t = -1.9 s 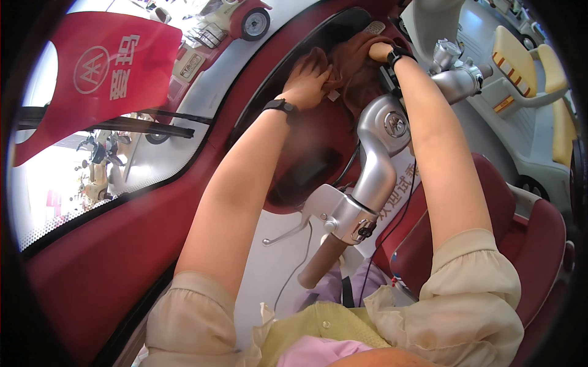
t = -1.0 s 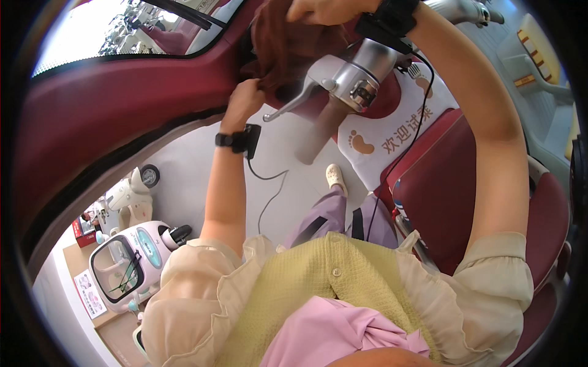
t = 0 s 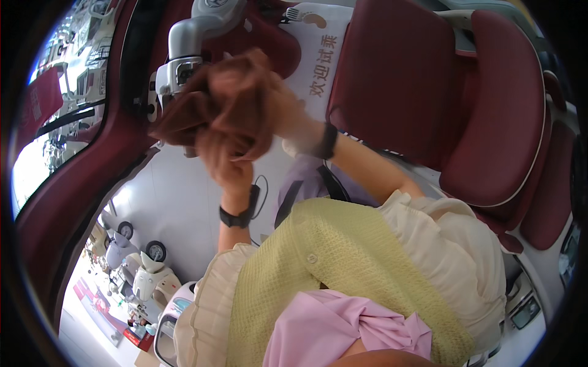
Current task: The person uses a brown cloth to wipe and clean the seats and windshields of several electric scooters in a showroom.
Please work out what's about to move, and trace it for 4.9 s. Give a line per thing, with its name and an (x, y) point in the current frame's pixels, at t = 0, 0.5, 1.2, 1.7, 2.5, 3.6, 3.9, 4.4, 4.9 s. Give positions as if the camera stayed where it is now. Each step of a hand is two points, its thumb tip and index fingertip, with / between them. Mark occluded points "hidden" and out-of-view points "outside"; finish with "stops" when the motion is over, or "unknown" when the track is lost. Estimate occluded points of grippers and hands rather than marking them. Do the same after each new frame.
brown cleaning cloth: (223, 104) (386, 94) (374, 102) (398, 121) (283, 159) (390, 83) (395, 67) (401, 42) (404, 22)
left hand: (239, 136)/(232, 130) (356, 89)/(350, 66) (337, 124)/(342, 106) (370, 106)/(377, 96) (269, 134)/(268, 125) (378, 71)/(378, 49) (388, 49)/(384, 30) (399, 29)/(393, 10) (401, 13)/outside
right hand: (248, 99)/(244, 83) (407, 82)/(419, 70) (363, 111)/(374, 97) (427, 131)/(441, 129) (296, 146)/(298, 148) (384, 97)/(396, 84) (410, 67)/(424, 57) (410, 40)/(415, 27) (408, 16)/(410, 3)

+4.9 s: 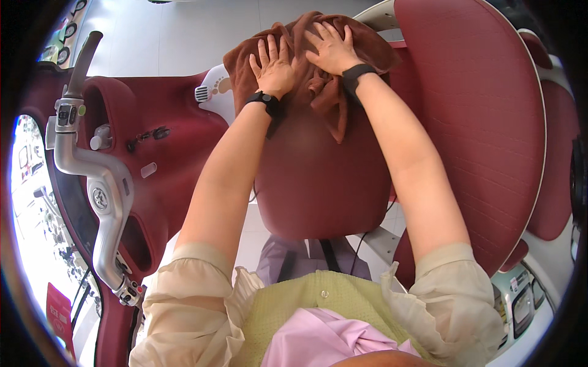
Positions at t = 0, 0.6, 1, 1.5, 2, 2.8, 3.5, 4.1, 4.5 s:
brown cleaning cloth: (308, 62) (325, 99) (309, 149) (294, 100) (295, 187) (325, 197) (350, 308) (466, 280) (454, 267)
left hand: (299, 54)/(283, 33) (349, 107)/(338, 80) (305, 159)/(296, 136) (261, 114)/(244, 99) (268, 214)/(266, 211) (319, 203)/(324, 199) (303, 283)/(313, 282) (447, 286)/(459, 265) (426, 275)/(421, 258)
right hand: (310, 51)/(307, 29) (367, 106)/(384, 91) (328, 154)/(339, 133) (269, 103)/(262, 82) (274, 217)/(272, 200) (340, 217)/(347, 210) (392, 321)/(394, 322) (445, 289)/(472, 296) (457, 278)/(471, 280)

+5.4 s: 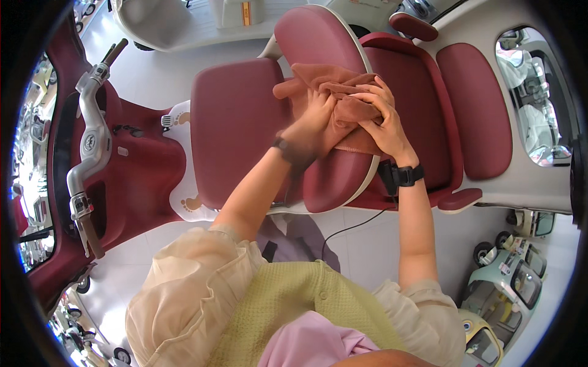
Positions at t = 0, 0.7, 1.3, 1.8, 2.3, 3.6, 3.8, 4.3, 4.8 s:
brown cleaning cloth: (333, 103) (339, 142) (349, 167) (342, 123) (337, 94) (314, 42) (313, 42) (307, 50) (331, 81)
left hand: (349, 114)/(345, 88) (331, 140)/(331, 122) (341, 150)/(349, 132) (351, 137)/(346, 124) (338, 69)/(318, 54) (296, 18)/(277, 20) (294, 20)/(273, 24) (303, 81)/(297, 85) (317, 114)/(314, 110)
right hand: (358, 114)/(356, 95) (391, 136)/(375, 124) (385, 164)/(390, 156) (359, 132)/(366, 101) (341, 69)/(333, 45) (298, 18)/(286, 9) (296, 17)/(285, 7) (318, 39)/(304, 23) (363, 123)/(358, 104)

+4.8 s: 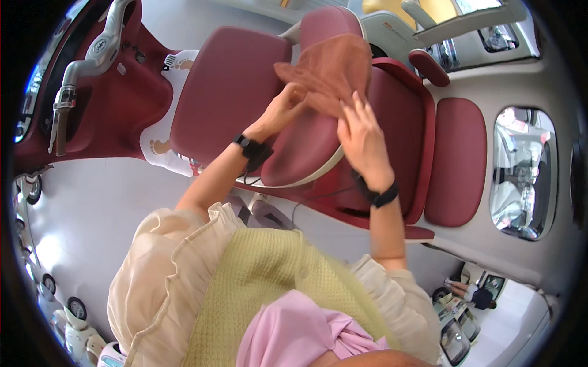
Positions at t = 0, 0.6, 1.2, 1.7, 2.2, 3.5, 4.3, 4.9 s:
brown cleaning cloth: (331, 73) (311, 150) (358, 130) (322, 127) (325, 130) (305, 144) (322, 141) (324, 138)
left hand: (306, 98)/(305, 94) (298, 156)/(301, 129) (334, 144)/(349, 114) (333, 135)/(339, 104) (332, 134)/(323, 100) (263, 167)/(267, 169) (348, 149)/(353, 128) (344, 150)/(356, 137)
right hand: (342, 117)/(345, 100) (312, 168)/(338, 146) (409, 118)/(428, 104) (349, 92)/(365, 74) (363, 116)/(351, 105) (272, 171)/(275, 160) (350, 126)/(349, 114) (337, 140)/(340, 125)

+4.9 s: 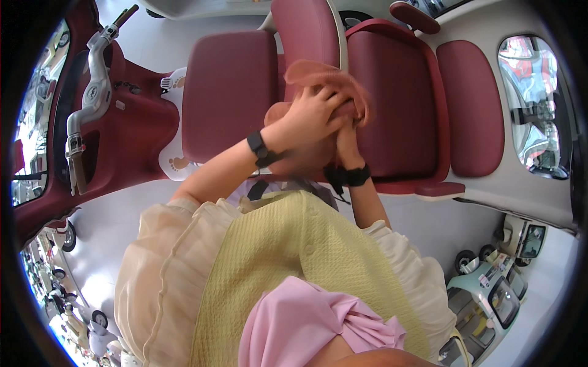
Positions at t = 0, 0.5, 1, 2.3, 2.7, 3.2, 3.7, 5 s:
brown cleaning cloth: (320, 110) (321, 103) (322, 102) (331, 40) (328, 28) (327, 24) (313, 39) (394, 184)
left hand: (340, 116)/(348, 100) (348, 99)/(344, 73) (343, 80)/(342, 55) outside outside outside (297, 40)/(291, 50) (379, 172)/(375, 168)
right hand: (335, 109)/(335, 94) (339, 97)/(328, 87) (322, 120)/(327, 101) (328, 14)/(322, 4) outside outside (319, 14)/outside (422, 200)/(432, 188)

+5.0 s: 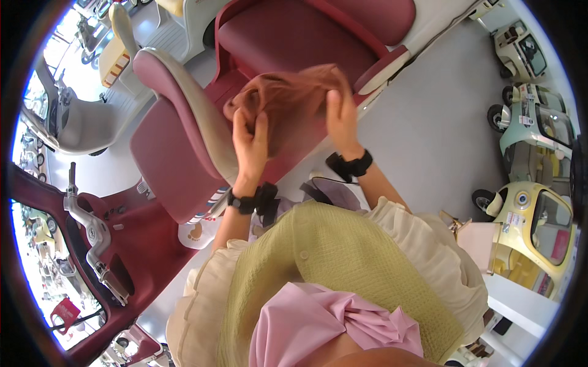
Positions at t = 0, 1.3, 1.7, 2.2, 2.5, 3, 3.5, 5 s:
brown cleaning cloth: (287, 106) (370, 74) (379, 70) (375, 74) (354, 78) (298, 79) (306, 71) (291, 59)
left hand: (262, 110)/(257, 111) (346, 81)/(336, 76) (360, 83)/(352, 72) (352, 106)/(345, 107) (344, 116)/(340, 113) (312, 79)/(310, 71) (289, 63)/(270, 55) unknown
right hand: (330, 91)/(333, 71) (388, 51)/(390, 45) (384, 74)/(383, 63) (360, 79)/(351, 70) (338, 74)/(329, 59) (317, 89)/(312, 77) (340, 64)/(348, 58) (291, 55)/(294, 44)

